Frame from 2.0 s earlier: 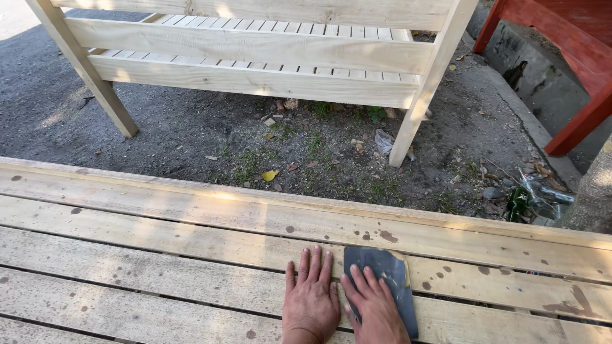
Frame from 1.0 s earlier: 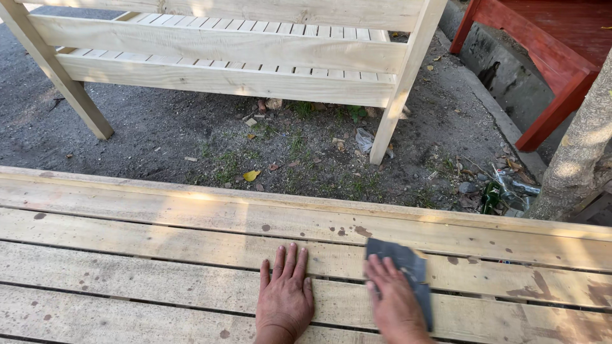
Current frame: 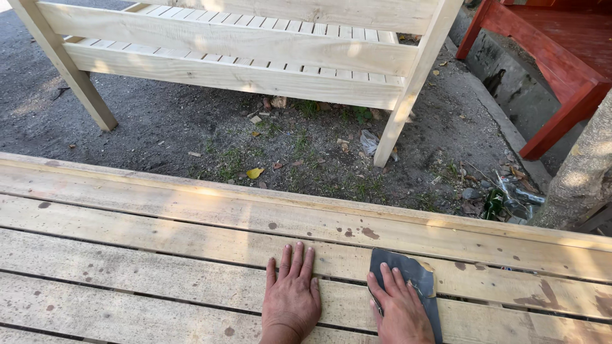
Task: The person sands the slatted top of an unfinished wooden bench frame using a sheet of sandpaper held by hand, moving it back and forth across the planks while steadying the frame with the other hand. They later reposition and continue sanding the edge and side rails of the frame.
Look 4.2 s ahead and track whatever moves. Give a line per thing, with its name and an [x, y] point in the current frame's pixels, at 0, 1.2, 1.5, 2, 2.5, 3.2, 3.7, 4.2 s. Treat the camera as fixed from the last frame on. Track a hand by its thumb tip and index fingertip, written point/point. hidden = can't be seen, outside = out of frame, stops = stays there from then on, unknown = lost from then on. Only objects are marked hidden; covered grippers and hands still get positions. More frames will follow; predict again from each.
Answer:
dark gray sandpaper sheet: [406, 289] [411, 256] [411, 260] [415, 249] [410, 244] [451, 256] [445, 265] [440, 266]
left hand: [315, 279]/[308, 247] [319, 278]/[311, 246] [319, 278]/[311, 246] [320, 278]/[311, 246] [320, 277]/[311, 246] [338, 283]/[331, 248] [363, 281]/[353, 243] [365, 284]/[355, 246]
right hand: [370, 293]/[370, 265] [381, 269]/[382, 266] [382, 271]/[382, 267] [384, 264]/[385, 261] [380, 258]/[381, 253] [418, 267]/[419, 264] [415, 279]/[415, 276] [411, 279]/[411, 276]

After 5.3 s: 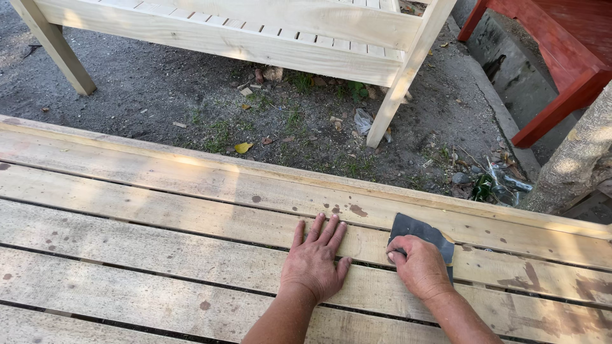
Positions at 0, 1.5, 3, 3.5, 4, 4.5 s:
dark gray sandpaper sheet: [422, 242] [426, 247] [454, 241] [449, 238] [447, 235] [442, 241]
right hand: [391, 258]/[391, 254] [395, 262]/[395, 259] [420, 248]/[420, 246] [417, 246]/[417, 243] [415, 246]/[416, 243] [410, 250]/[410, 247]

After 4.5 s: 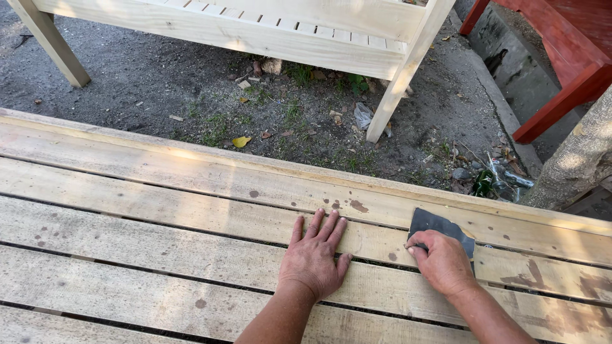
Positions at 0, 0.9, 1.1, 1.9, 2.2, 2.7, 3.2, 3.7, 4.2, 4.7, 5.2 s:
dark gray sandpaper sheet: [442, 237] [437, 239] [430, 238] [408, 207] [406, 204] [401, 207] [394, 204] [387, 199] [388, 204] [384, 197] [381, 202]
left hand: [348, 256]/[341, 218] [348, 256]/[340, 217] [347, 255]/[340, 216] [351, 260]/[343, 221] [353, 263]/[343, 223] [354, 262]/[344, 223] [352, 256]/[333, 211] [348, 249]/[316, 208] stops
right hand: [410, 246]/[410, 243] [404, 249]/[405, 246] [397, 250]/[398, 246] [363, 208]/[365, 206] [363, 208]/[363, 204] [356, 208]/[357, 204] [350, 210]/[351, 207] [345, 209]/[344, 206] [342, 209]/[343, 205] stops

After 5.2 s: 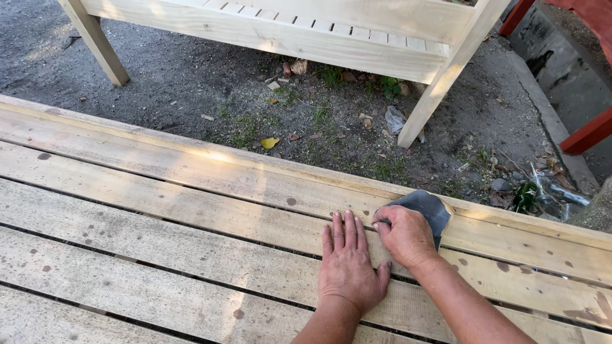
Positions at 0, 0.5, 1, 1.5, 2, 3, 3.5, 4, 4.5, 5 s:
dark gray sandpaper sheet: [421, 214] [416, 207] [416, 205] [414, 209] [416, 212] [465, 239] [484, 245] [519, 256] [546, 277] [564, 284]
left hand: [386, 264]/[353, 217] [387, 266]/[354, 220] [388, 265]/[355, 218] [387, 263]/[354, 216] [385, 263]/[353, 216] [383, 263]/[350, 217] [382, 262]/[348, 217] [379, 261]/[347, 217] [371, 258]/[340, 214] [370, 257]/[340, 212]
right hand: [374, 220]/[375, 217] [368, 214]/[369, 209] [370, 213]/[371, 210] [366, 215]/[367, 211] [372, 215]/[372, 212] [415, 218]/[416, 215] [428, 222]/[430, 219] [456, 227]/[456, 225] [488, 253]/[490, 251] [509, 267]/[512, 265]

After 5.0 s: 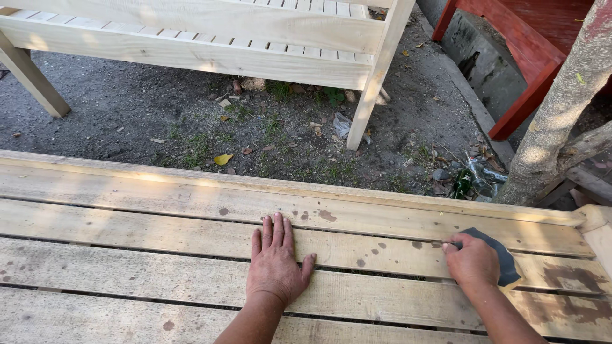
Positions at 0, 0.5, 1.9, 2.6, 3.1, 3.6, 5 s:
dark gray sandpaper sheet: [486, 255] [478, 253] [457, 245] [453, 245] [452, 239] [453, 246] [392, 256]
right hand: [442, 247]/[445, 244] [439, 249]/[440, 246] [422, 246]/[422, 243] [416, 247]/[417, 246] [416, 243]/[418, 241] [413, 242]/[415, 240] [357, 250]/[357, 248]

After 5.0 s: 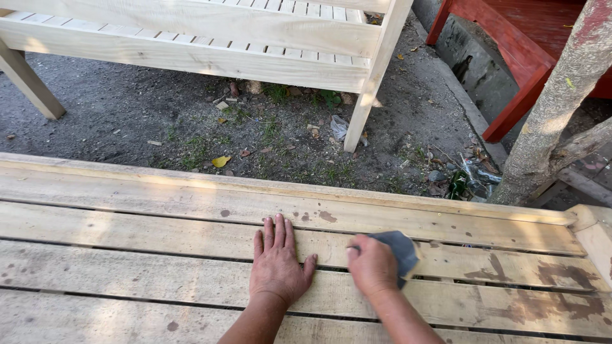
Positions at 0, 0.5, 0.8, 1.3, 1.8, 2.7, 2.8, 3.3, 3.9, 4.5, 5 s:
dark gray sandpaper sheet: [390, 256] [331, 240] [273, 258] [169, 246] [153, 241] [192, 217] [192, 219] [185, 213] [193, 221] [263, 226] [239, 226]
left hand: [312, 256]/[283, 219] [330, 263]/[336, 226] [291, 283]/[297, 256] [218, 240]/[211, 210] [197, 232]/[195, 212] [223, 218]/[232, 212] [222, 222]/[231, 215] [217, 219]/[226, 212] [223, 223]/[232, 216] [286, 231]/[293, 227] [266, 229]/[271, 225]
right hand: [356, 250]/[356, 248] [340, 259]/[340, 250] [339, 265]/[352, 237] [329, 267]/[343, 241] [321, 265]/[339, 236] stops

